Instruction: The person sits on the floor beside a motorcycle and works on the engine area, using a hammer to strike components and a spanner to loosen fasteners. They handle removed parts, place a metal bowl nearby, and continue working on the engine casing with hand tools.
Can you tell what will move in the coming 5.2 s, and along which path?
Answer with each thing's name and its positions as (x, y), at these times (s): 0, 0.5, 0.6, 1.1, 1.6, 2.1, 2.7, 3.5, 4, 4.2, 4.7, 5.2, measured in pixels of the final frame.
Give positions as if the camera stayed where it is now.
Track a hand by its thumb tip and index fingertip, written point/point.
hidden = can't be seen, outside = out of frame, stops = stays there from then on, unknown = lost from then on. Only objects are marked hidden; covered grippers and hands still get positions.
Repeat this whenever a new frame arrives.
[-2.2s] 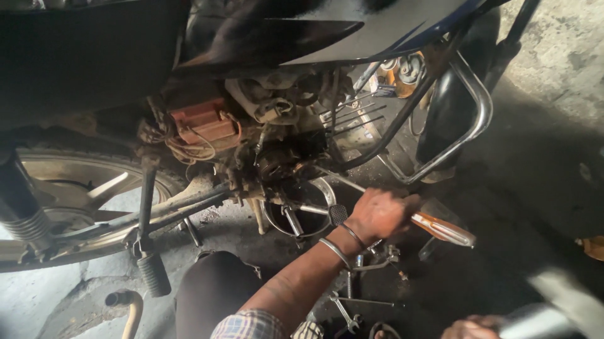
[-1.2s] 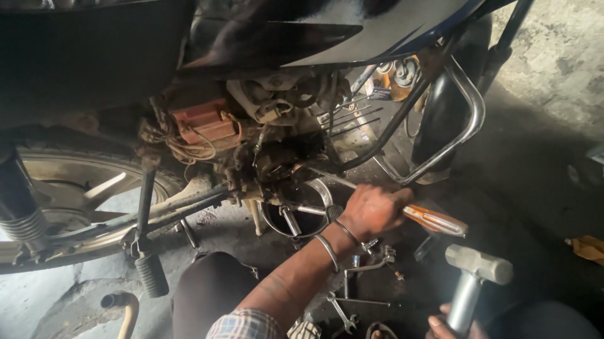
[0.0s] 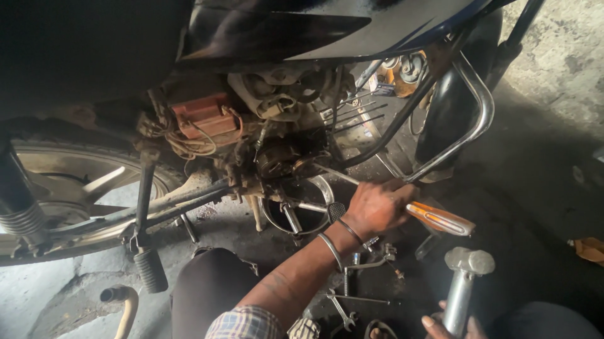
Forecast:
steel hammer: (461, 288) (468, 267) (467, 275) (404, 277) (390, 289) (396, 307) hidden hidden hidden hidden hidden hidden
long screwdriver with orange handle: (398, 202) (388, 201) (380, 195) (402, 209) (328, 288) (316, 298) (324, 281) stops
left hand: (408, 211)/(410, 195) (399, 204)/(404, 186) (397, 209)/(401, 191) (416, 224)/(425, 204) (363, 299)/(369, 289) (340, 273)/(341, 265) (301, 170)/(302, 172) (305, 162)/(308, 171) (309, 164)/(310, 171) stops
right hand: (429, 323)/(447, 306) (434, 303)/(453, 297) (436, 311)/(454, 302) (386, 303)/(392, 304) (388, 308)/(397, 302) (365, 226)/(365, 221) (324, 183)/(313, 167) (319, 163)/(316, 162) (318, 164)/(318, 159) (321, 172)/(317, 168) (323, 171)/(315, 172) (325, 168)/(316, 169)

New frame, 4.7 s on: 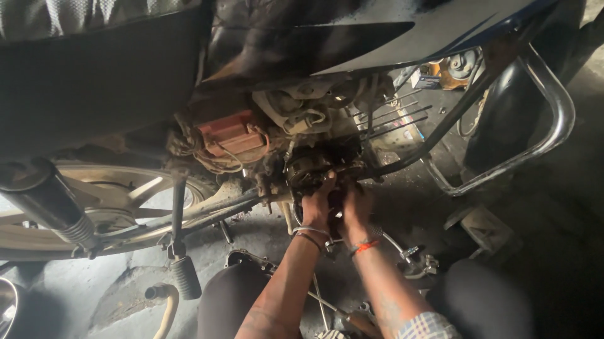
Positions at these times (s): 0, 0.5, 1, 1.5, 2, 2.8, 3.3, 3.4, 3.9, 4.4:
left hand: (332, 176)/(332, 180) (334, 177)/(336, 182) (329, 179)/(337, 180) (330, 179)/(339, 180) (333, 179)/(329, 178) (337, 174)/(336, 178) (329, 186)/(331, 182) (332, 186)/(335, 181) (339, 184)/(343, 179) (339, 184)/(345, 177)
right hand: (349, 182)/(340, 181) (351, 179)/(341, 180) (352, 176)/(345, 177) (353, 175)/(347, 176) (346, 189)/(343, 180) (349, 177)/(347, 175) (352, 186)/(345, 177) (352, 186)/(345, 177) (352, 183)/(344, 175) (345, 175)/(346, 159)

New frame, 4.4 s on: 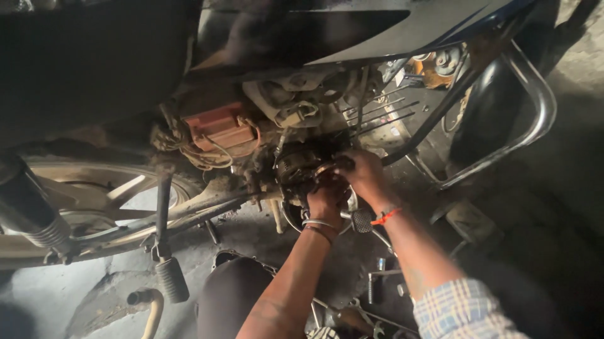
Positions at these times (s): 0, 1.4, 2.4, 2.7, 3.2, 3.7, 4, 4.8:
dirty striped rag: (323, 334) (323, 334) (323, 334) (323, 334) (323, 334) (331, 337) (317, 274) (326, 250)
round metal engine rotor: (332, 174) (256, 288) hidden hidden hidden hidden hidden hidden
left hand: (330, 179)/(335, 172) (255, 216)/(254, 206) (343, 230)/(344, 217) (346, 232)/(342, 219) (325, 218)/(323, 208) (319, 223)/(314, 216) (328, 252)/(329, 235) (333, 241)/(315, 252)
right hand: (335, 169)/(336, 153) (264, 286)/(265, 287) (398, 264)/(399, 258) (406, 270)/(409, 262) (311, 273)/(309, 270) outside/(334, 328) (327, 284)/(325, 277) (344, 244)/(339, 246)

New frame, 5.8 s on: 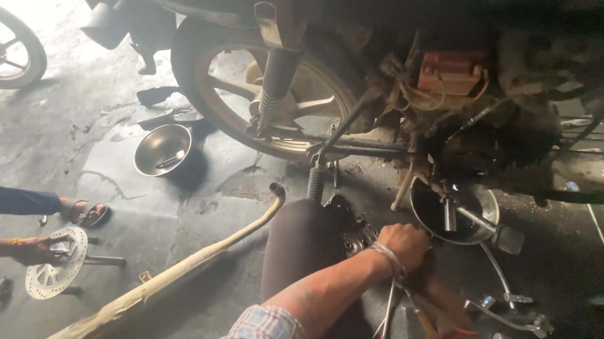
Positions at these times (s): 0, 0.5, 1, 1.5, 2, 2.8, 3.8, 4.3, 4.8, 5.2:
dirty striped rag: (442, 263) (437, 265) (441, 278) (447, 258) (474, 286) (472, 260) (437, 260) (438, 255) (476, 247) (463, 232)
left hand: (416, 248)/(413, 250) (427, 254)/(420, 251) (446, 255)/(441, 256) (443, 281)/(464, 253) (440, 301)/(435, 292) (454, 230)/(459, 204) (423, 206)/(428, 220) (428, 209)/(427, 218) (453, 229)/(447, 216) (437, 197)/(438, 193)

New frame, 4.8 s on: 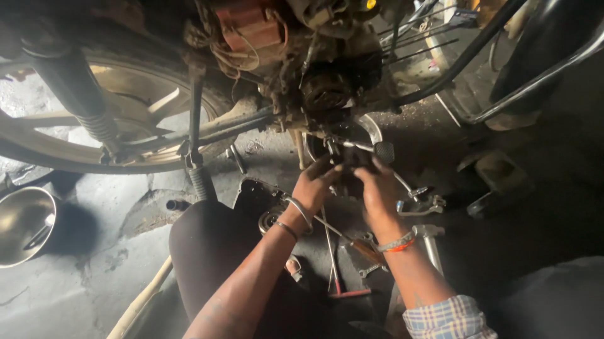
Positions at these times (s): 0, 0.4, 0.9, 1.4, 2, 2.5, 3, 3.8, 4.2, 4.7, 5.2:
dirty striped rag: (347, 179) (321, 177) (328, 180) (307, 177) (329, 176) (308, 167) (365, 178) (295, 150) (331, 176) (320, 164) (467, 35)
left hand: (337, 167)/(332, 158) (313, 146)/(315, 142) (314, 156)/(311, 156) (299, 144)/(310, 139) (315, 159)/(309, 151) (290, 149)/(304, 150) (375, 186)/(369, 163) (292, 144)/(303, 150) (324, 150)/(328, 151) (318, 143)/(318, 143) (342, 167)/(332, 159)
right hand: (354, 170)/(354, 156) (322, 189)/(320, 142) (324, 196)/(317, 155) (317, 186)/(308, 167) (312, 193)/(310, 189) (332, 172)/(330, 166) (389, 162)/(359, 167) (317, 186)/(305, 169) (324, 197)/(322, 187) (342, 162)/(340, 145) (437, 33)/(429, 38)

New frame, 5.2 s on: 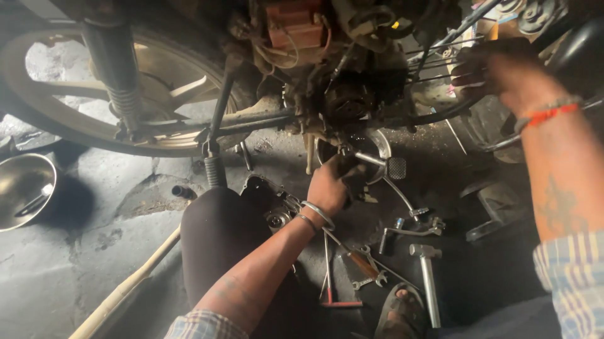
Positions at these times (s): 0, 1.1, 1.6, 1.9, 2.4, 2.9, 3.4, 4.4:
dirty striped rag: (491, 64) (364, 242) (372, 277) (374, 278) (391, 245) (386, 257) (375, 266) (376, 263)
left hand: (362, 170)/(351, 162) (317, 199)/(323, 190) outside unknown
right hand: (464, 59)/(455, 62) (374, 256)/(360, 237) (399, 271)/(378, 258) (402, 275)/(382, 263) (414, 260)/(398, 229) (407, 260)/(395, 247) (408, 275)/(385, 255) (401, 273)/(383, 251)

